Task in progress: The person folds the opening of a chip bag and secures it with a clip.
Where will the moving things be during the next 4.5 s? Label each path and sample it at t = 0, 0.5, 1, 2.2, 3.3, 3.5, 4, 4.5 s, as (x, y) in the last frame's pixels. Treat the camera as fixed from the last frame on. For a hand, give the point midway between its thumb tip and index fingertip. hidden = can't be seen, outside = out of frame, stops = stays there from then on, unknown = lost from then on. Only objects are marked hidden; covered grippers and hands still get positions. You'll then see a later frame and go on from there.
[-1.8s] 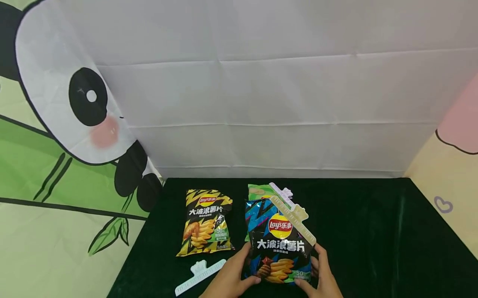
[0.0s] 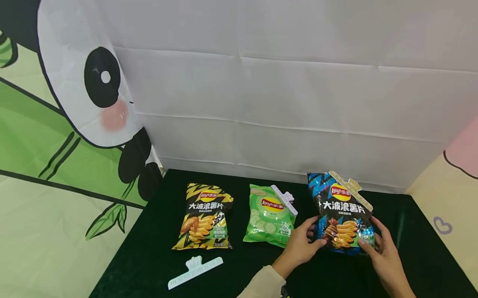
blue and black chip bag with beige clip: (341, 214) (344, 221) (340, 226) (339, 223) (343, 228) stops
left hand: (315, 226) (320, 230) (319, 234) (267, 217) (184, 217) (183, 219) stops
right hand: (357, 224) (360, 228) (356, 229) (336, 224) (238, 212) (224, 218) (214, 227) (211, 225)

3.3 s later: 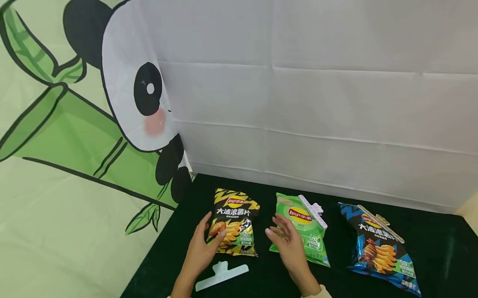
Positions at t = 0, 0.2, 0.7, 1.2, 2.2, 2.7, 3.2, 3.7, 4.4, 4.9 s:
yellow and black chip bag: (234, 223) (233, 223) (234, 222) (231, 220) (271, 221) (296, 258) (306, 271) (297, 270) (299, 279) (299, 278)
left hand: (212, 220) (211, 222) (210, 225) (212, 225) (247, 233) (273, 264) (273, 273) (285, 218) (302, 241) (304, 240)
right hand: (265, 220) (250, 225) (240, 233) (238, 230) (287, 240) (314, 271) (322, 287) (318, 274) (309, 269) (327, 259)

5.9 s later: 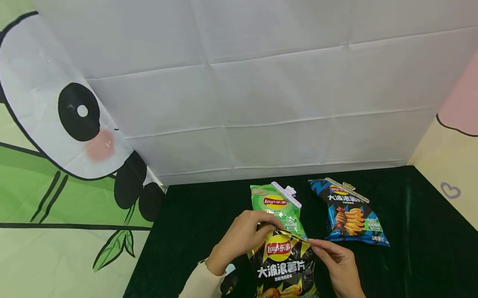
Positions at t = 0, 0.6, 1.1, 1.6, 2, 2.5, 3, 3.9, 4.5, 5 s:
yellow and black chip bag: (282, 266) (283, 267) (284, 267) (280, 263) (279, 263) (278, 265) (278, 267) (277, 270) (276, 272) (272, 275)
light blue bag clip: (229, 269) (229, 269) (229, 269) (229, 269) (214, 280) (217, 264) (232, 212) (296, 239) (298, 243) (299, 246)
left hand: (273, 227) (278, 233) (276, 231) (229, 221) (202, 271) (205, 261) (214, 217) (274, 228) (275, 233) (276, 236)
right hand: (306, 240) (304, 243) (295, 241) stops

